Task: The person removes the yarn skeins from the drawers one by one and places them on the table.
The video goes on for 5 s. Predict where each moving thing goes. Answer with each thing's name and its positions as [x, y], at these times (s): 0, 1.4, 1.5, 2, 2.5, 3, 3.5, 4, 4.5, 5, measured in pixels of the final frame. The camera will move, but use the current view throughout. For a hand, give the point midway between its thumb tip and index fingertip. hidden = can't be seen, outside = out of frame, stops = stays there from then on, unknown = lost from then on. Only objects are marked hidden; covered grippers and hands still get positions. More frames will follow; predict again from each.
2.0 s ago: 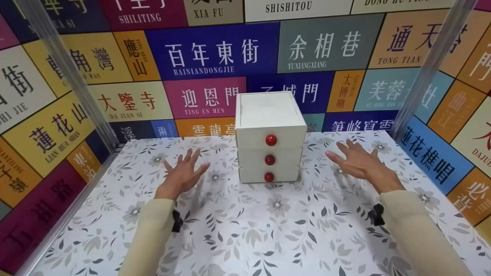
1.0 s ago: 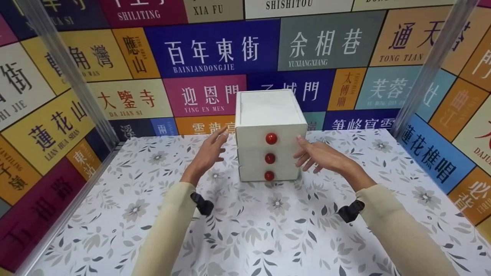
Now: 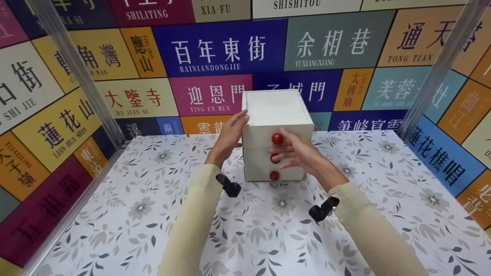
white top drawer with red knob: [277, 136] [276, 136] [276, 136] [276, 138] [277, 142] [278, 146] [279, 151] [280, 158] [280, 166] [282, 173]
right hand: [283, 132] [276, 136] [276, 136] [276, 139] [278, 143] [279, 148] [279, 154] [280, 164] [280, 172] [282, 180]

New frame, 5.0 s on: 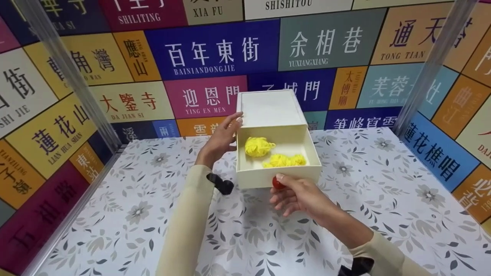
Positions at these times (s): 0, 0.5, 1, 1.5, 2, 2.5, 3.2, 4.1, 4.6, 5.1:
white top drawer with red knob: [278, 173] [278, 180] [279, 184] stops
elongated yellow yarn skein: [285, 161] [285, 161] [285, 161] [285, 161] [285, 161] [285, 161] [285, 161] [282, 175] [283, 174] [285, 169]
right hand: [278, 180] [277, 187] [278, 193] [283, 199] [281, 175] [283, 151] [285, 156] [287, 173] [287, 172] [288, 163]

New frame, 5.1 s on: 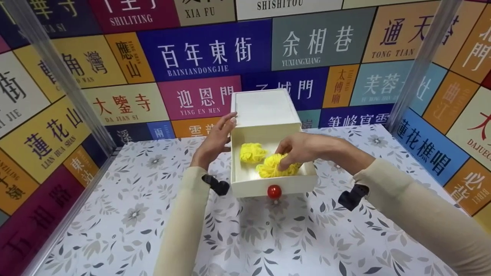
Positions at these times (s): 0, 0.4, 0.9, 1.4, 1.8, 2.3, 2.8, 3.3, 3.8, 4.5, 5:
elongated yellow yarn skein: [278, 166] [287, 153] [306, 133] [322, 126] [328, 133] [331, 148] [331, 159] stops
right hand: [282, 161] [290, 147] [308, 126] [325, 119] [334, 127] [340, 142] [339, 153] [339, 152] [339, 147] [335, 130] [329, 119]

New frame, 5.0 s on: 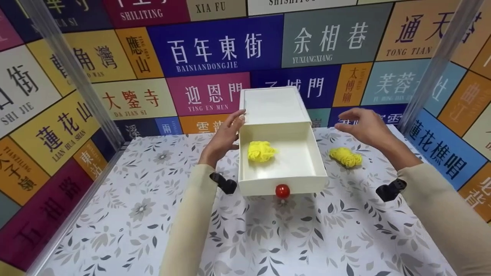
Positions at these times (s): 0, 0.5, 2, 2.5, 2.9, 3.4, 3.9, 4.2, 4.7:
right hand: [340, 118] [327, 114] [274, 142] [268, 150] [266, 154] [266, 150] [266, 144] [265, 146] [268, 148]

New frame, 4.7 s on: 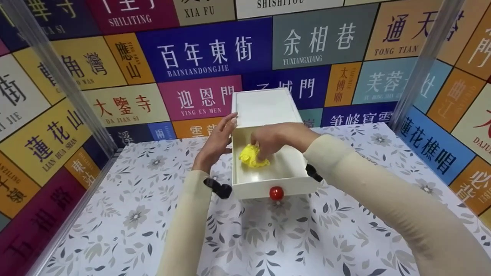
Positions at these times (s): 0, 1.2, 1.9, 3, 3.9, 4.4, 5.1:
round yellow yarn skein: [253, 156] [264, 142] [296, 116] [346, 118] [370, 145] [372, 155] [370, 158]
right hand: [261, 150] [271, 141] [302, 115] [351, 115] [379, 141] [381, 151] [381, 153]

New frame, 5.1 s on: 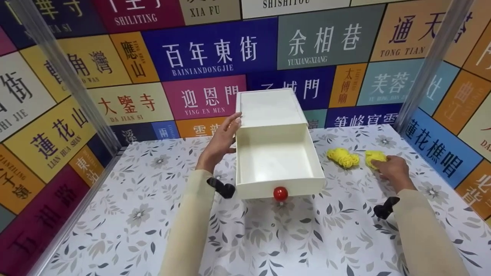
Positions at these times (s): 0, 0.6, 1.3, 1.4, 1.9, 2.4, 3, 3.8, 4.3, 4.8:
white top drawer with red knob: [280, 184] [280, 184] [280, 184] [280, 184] [280, 184] [280, 184] [280, 184] [280, 183] [278, 178] [278, 170]
right hand: [386, 155] [389, 150] [365, 122] [361, 121] [341, 122] [325, 141] [302, 185] [286, 200] [280, 192] [279, 180]

